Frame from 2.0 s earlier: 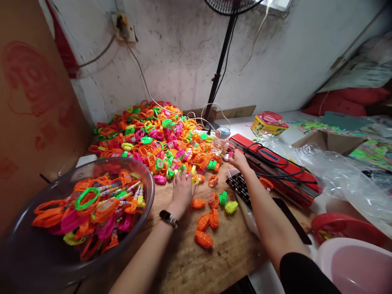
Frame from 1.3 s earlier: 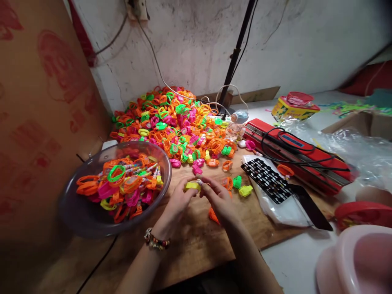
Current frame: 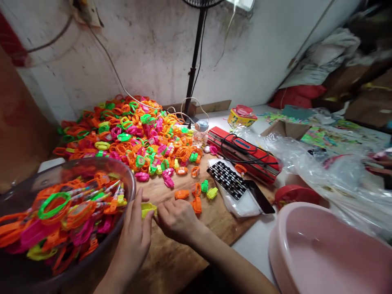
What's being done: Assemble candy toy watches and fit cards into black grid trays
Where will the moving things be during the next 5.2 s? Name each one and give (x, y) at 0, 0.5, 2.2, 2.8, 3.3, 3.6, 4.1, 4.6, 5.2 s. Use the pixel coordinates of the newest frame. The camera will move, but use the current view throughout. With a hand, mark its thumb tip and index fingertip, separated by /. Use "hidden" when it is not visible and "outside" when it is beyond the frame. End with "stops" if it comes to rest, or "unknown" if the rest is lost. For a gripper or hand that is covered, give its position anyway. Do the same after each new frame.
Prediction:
yellow toy watch: (148, 210) (75, 203) stops
orange toy watch: (182, 194) (182, 194) hidden (161, 215) (161, 215) (161, 217) (150, 215) hidden hidden
pink toy watch: (168, 181) (168, 181) (168, 181) (168, 181) (168, 181) (168, 181) (168, 181) (168, 181) (168, 190)
left hand: (151, 210)/(143, 187) (146, 199)/(146, 180) unknown
right hand: (152, 215)/(159, 216) (208, 153)/(212, 151) (161, 208)/(168, 205) (170, 216)/(173, 206) (171, 214)/(175, 199) (173, 215)/(173, 207) (160, 215)/(160, 206) (195, 149)/(199, 146) (200, 149)/(201, 150)

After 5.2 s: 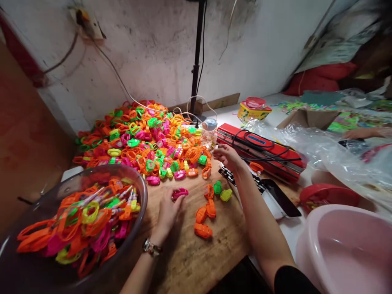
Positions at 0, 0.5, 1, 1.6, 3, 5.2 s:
black grid tray: (232, 176) (232, 176) (232, 176) (232, 176) (232, 181) (250, 164)
pink toy watch: (179, 194) (178, 212) (173, 212) (166, 217) (137, 202) (137, 202)
orange toy watch: (201, 215) (201, 215) (201, 215) hidden (193, 206) hidden
small candy tube: hidden (191, 213) (191, 212) (179, 222) hidden hidden
left hand: (184, 195)/(182, 191) (182, 217)/(175, 204) (176, 214)/(170, 201) (172, 217)/(164, 208) (200, 208)/(197, 209) (178, 218)/(175, 199)
right hand: (210, 149)/(211, 149) (191, 217)/(188, 203) (192, 219)/(187, 208) (176, 226)/(181, 227) (237, 158)/(240, 156) (260, 184)/(259, 169)

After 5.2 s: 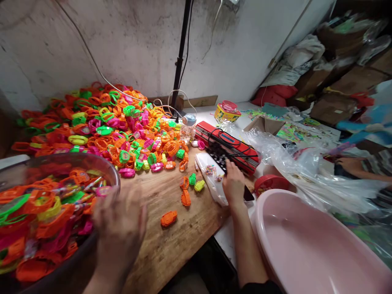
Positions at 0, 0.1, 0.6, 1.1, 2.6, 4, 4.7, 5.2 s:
black grid tray: (220, 159) (239, 165) (244, 189) (244, 189) (244, 189) hidden hidden hidden
orange toy watch: (168, 218) (168, 218) (169, 215) (172, 226) (169, 217) hidden hidden hidden
small candy tube: hidden hidden (208, 173) (200, 172) (183, 211) hidden hidden hidden
left hand: (153, 208)/(151, 190) (163, 214)/(160, 199) (171, 218)/(169, 218) (165, 207)/(164, 207) (169, 225)/(171, 227) unknown
right hand: (227, 176)/(228, 163) (236, 179)/(241, 168) (214, 176)/(210, 174) (206, 173)/(203, 171) (184, 216)/(176, 207) unknown

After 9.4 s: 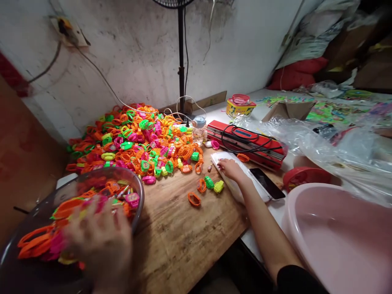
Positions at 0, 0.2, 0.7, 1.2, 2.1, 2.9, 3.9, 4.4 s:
orange toy watch: (194, 199) (194, 199) (185, 196) (176, 196) (179, 198) (100, 216) hidden hidden
orange toy watch: (202, 186) (202, 186) (202, 186) (202, 186) (202, 186) (202, 186) (193, 201) (188, 207)
small candy tube: hidden hidden (206, 172) (188, 203) hidden (121, 210) hidden hidden
small candy tube: hidden hidden hidden (194, 202) (190, 208) (189, 210) (202, 199) (195, 207)
right hand: (221, 166)/(218, 163) (217, 167)/(219, 163) (206, 173)/(202, 174) (188, 207)/(190, 212) (179, 214)/(188, 221) (176, 214)/(172, 201) (202, 202)/(197, 197) (196, 210)/(190, 198)

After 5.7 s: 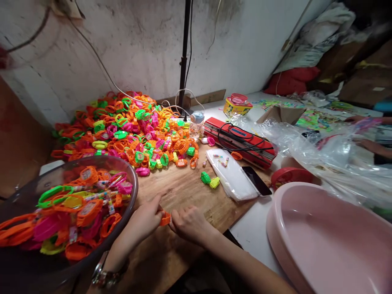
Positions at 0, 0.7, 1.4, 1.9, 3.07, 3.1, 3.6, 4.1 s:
orange toy watch: (182, 163) (182, 163) (173, 182) (162, 191) (153, 227) (146, 224) hidden hidden
small candy tube: hidden hidden (183, 178) (174, 176) (155, 213) (155, 215) hidden hidden
small candy tube: hidden hidden hidden hidden (195, 181) (195, 181) (187, 182) (180, 183)
left hand: (161, 212)/(168, 192) (173, 170)/(174, 161) (171, 181)/(173, 174) (160, 190)/(169, 191) (141, 218)/(144, 225) (135, 218)/(139, 223) (166, 185)/(173, 176) (171, 183)/(168, 177)
right hand: (169, 222)/(175, 221) (212, 162)/(216, 158) (192, 172)/(190, 173) (173, 177)/(173, 178) (163, 219)/(164, 212) (164, 217)/(163, 205) (195, 174)/(195, 170) (180, 186)/(182, 183)

